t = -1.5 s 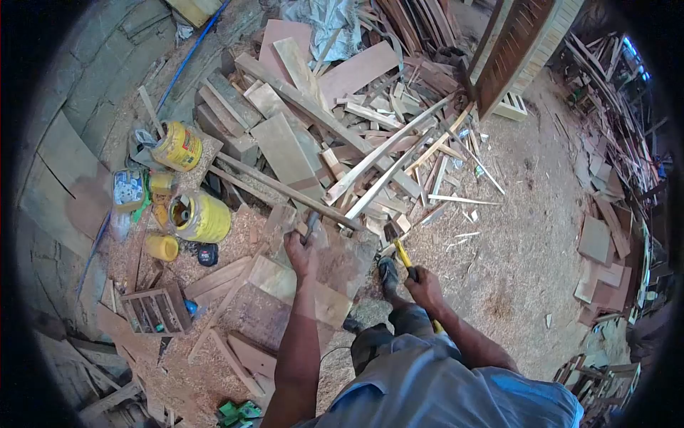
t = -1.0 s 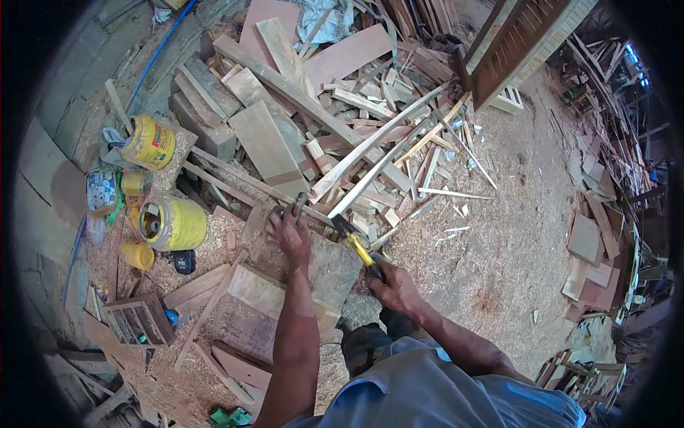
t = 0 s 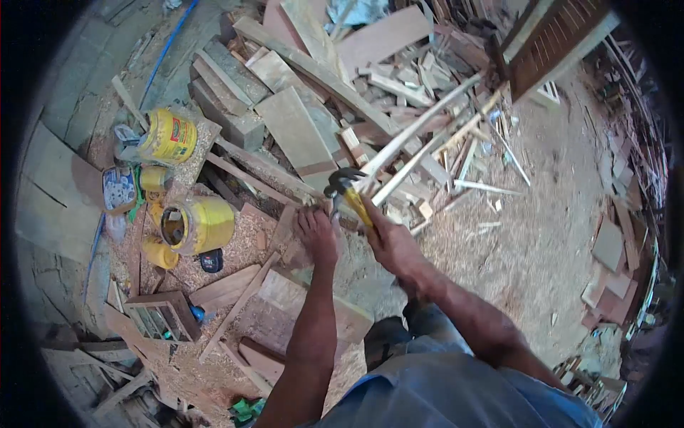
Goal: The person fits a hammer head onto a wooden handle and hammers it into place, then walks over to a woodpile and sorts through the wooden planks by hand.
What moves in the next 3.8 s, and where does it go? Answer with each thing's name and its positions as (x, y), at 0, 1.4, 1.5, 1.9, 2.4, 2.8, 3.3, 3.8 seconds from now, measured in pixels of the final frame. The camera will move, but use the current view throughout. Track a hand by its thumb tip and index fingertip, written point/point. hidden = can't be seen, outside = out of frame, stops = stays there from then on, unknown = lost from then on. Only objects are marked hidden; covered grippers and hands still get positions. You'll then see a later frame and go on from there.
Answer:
claw hammer with yellow and black handle: (360, 209) (413, 113) (359, 199) (431, 127) (453, 106) (455, 107) (447, 109) (499, 96)
small metal hammer head with short wooden handle: (335, 203) (335, 203) (335, 203) (339, 201) (337, 202) (337, 203) (342, 199) (348, 196)
left hand: (333, 214)/(320, 212) (334, 214)/(320, 210) (334, 214)/(321, 210) (340, 212)/(327, 207) (338, 213)/(326, 207) (339, 214)/(328, 206) (336, 212)/(329, 203) (345, 209)/(335, 203)
right hand: (368, 229)/(366, 193) (388, 147)/(400, 107) (375, 216)/(369, 189) (428, 149)/(438, 107) (444, 119)/(466, 92) (453, 113)/(459, 93) (445, 120)/(454, 93) (494, 98)/(510, 79)

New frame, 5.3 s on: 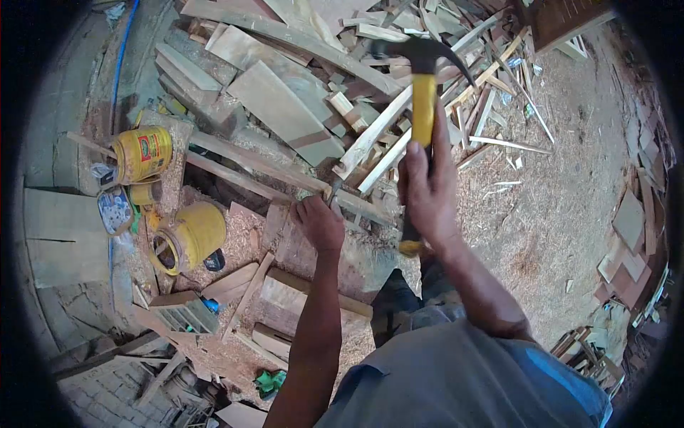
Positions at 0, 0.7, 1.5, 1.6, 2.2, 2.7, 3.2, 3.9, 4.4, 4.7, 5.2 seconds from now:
claw hammer with yellow and black handle: (423, 131) (393, 191) (360, 325) (358, 345) (297, 354) (288, 357) (288, 357) (302, 314) (347, 325) (331, 284) (343, 282)
small metal hammer head with short wooden handle: (333, 192) (333, 189) (319, 261) (307, 280) (270, 351) (279, 377) (291, 368) (270, 351) (276, 340) (285, 329) (280, 320)
thick pale rectangular wood block: (308, 303) (308, 303) (308, 303) (308, 303) (308, 303) (308, 303) (308, 303) (308, 303) (308, 303) (308, 303) (299, 320)
left hand: (327, 206)/(320, 203) (332, 203)/(318, 198) (318, 284)/(300, 281) (309, 301)/(292, 301) (273, 367)/(271, 365) (273, 394)/(277, 389) (289, 378)/(290, 369) (269, 369)/(269, 359) (278, 358)/(269, 347) (286, 345)/(274, 339) (287, 336)/(278, 328)
right hand: (405, 160)/(424, 122) (397, 213)/(405, 169) (367, 353)/(364, 336) (357, 362)/(346, 356) (315, 371)/(298, 362) (298, 399)/(291, 390) (302, 392)/(305, 383) (319, 329)/(310, 318) (349, 351)/(358, 342) (329, 321)/(334, 301) (316, 356)/(308, 322)

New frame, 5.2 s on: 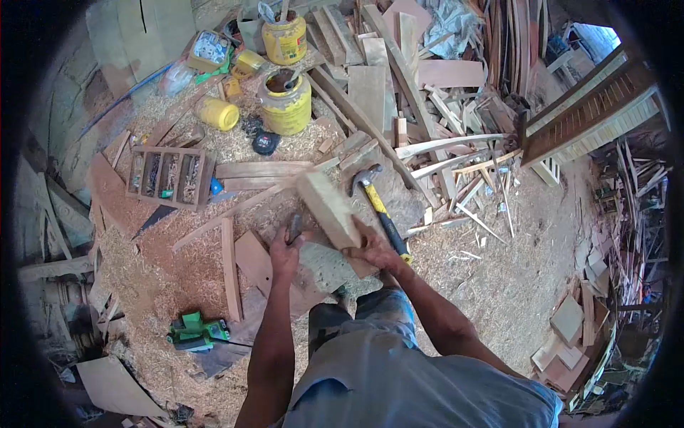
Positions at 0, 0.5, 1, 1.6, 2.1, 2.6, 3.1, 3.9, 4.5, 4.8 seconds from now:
claw hammer with yellow and black handle: (381, 210) (381, 210) (381, 210) (381, 210) (381, 210) (381, 210) (381, 210) (381, 210) (381, 204) (388, 253)
small metal hammer head with short wooden handle: (295, 227) (310, 234) (298, 247) (304, 241) (294, 250) (295, 249) (297, 250) (302, 245) (310, 241) (311, 238)
thick pale rectangular wood block: (336, 219) (316, 220) (310, 217) (318, 229) (306, 219) (309, 223) (315, 224) stops
reddish wood block with a slot: (260, 264) (260, 264) (261, 261) (274, 254) (280, 259) (283, 251) stops
left hand: (302, 239)/(294, 229) (306, 247)/(303, 232) (290, 279)/(246, 277) (300, 268)/(268, 264) (293, 275)/(281, 257) (282, 267)/(276, 252) (151, 197)/(147, 193) (137, 185)/(131, 187) (287, 247)/(289, 241) (299, 247)/(301, 238)
right hand: (345, 254)/(348, 221) (330, 248)/(330, 220) (317, 248)/(309, 230) (324, 238)/(317, 226) (313, 249)/(307, 233) (318, 247)/(308, 230) (315, 251)/(309, 231) (363, 240)/(368, 211) (382, 225)/(394, 217) (379, 269)/(383, 259)

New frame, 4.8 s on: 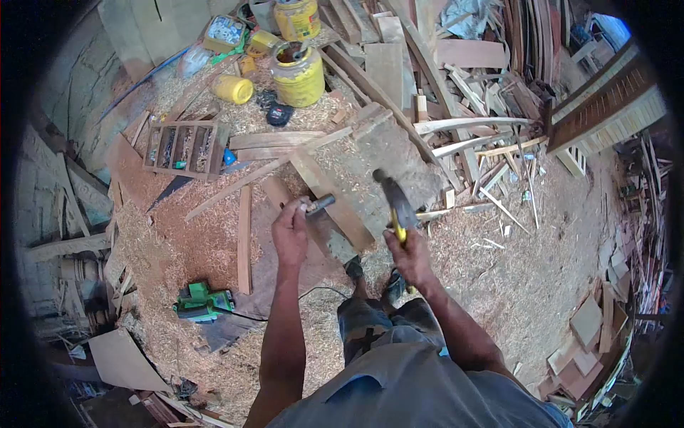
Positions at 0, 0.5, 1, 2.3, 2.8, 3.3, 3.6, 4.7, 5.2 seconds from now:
claw hammer with yellow and black handle: (398, 221) (346, 227) (335, 219) (386, 186) (391, 197) stops
small metal hammer head with short wooden handle: (320, 205) (314, 207) (309, 207) (315, 212) (309, 218) (315, 194) (306, 217) hidden hidden
left hand: (302, 209)/(305, 200) (305, 211)/(307, 204) (305, 212)/(306, 206) (217, 175)/(219, 175) (208, 154)/(206, 144) (309, 223)/(293, 195) (306, 243)/(295, 229) unknown
right hand: (387, 236)/(392, 227) (359, 253)/(357, 221) (349, 242)/(343, 215) (382, 194)/(375, 172) (313, 216)/(307, 201) (306, 205)/(325, 196) (296, 229)/(311, 218) unknown

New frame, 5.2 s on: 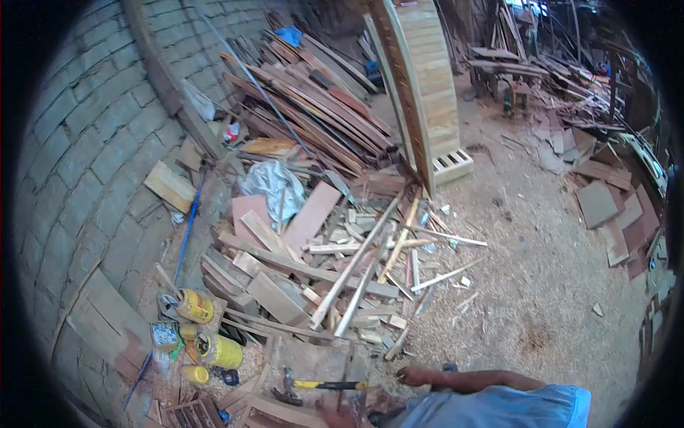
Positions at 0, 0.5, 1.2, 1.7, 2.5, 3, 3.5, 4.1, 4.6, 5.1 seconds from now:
left hand: (351, 400)/(336, 395) (413, 349)/(409, 342) (416, 133)/(427, 146) (419, 55)/(428, 58) (415, 113)/(414, 121) (367, 115)/(366, 120) (301, 128)/(297, 133) (270, 149)/(259, 163) stops
right hand: (395, 382)/(393, 376) (499, 308)/(496, 310) (512, 255)/(512, 261) (497, 222)/(497, 222) (482, 184)/(483, 189) (436, 175)/(435, 178) (362, 125)/(364, 129) (322, 115)/(322, 117) (269, 134)/(270, 135) (263, 136)/(264, 134)

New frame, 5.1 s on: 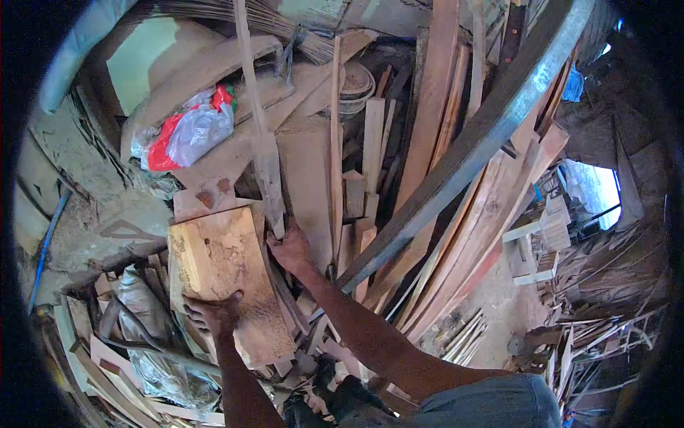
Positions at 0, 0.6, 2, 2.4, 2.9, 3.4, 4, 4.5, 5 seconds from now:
weathered brown wooden plank: (269, 187) (329, 267) (545, 377) outside outside outside (560, 416) (560, 416) hidden
left hand: (238, 295)/(181, 298) (239, 293)/(181, 295) (236, 291)/(187, 285) (221, 311)/(183, 297) outside/(258, 427) outside unknown
right hand: (270, 233)/(285, 217) (304, 288)/(304, 268) (556, 363)/(536, 343) (504, 405)/(516, 374) (453, 409)/(468, 383) (359, 389)/(380, 364) (405, 404)/(405, 400) (430, 400)/(425, 400) (435, 394)/(431, 394)

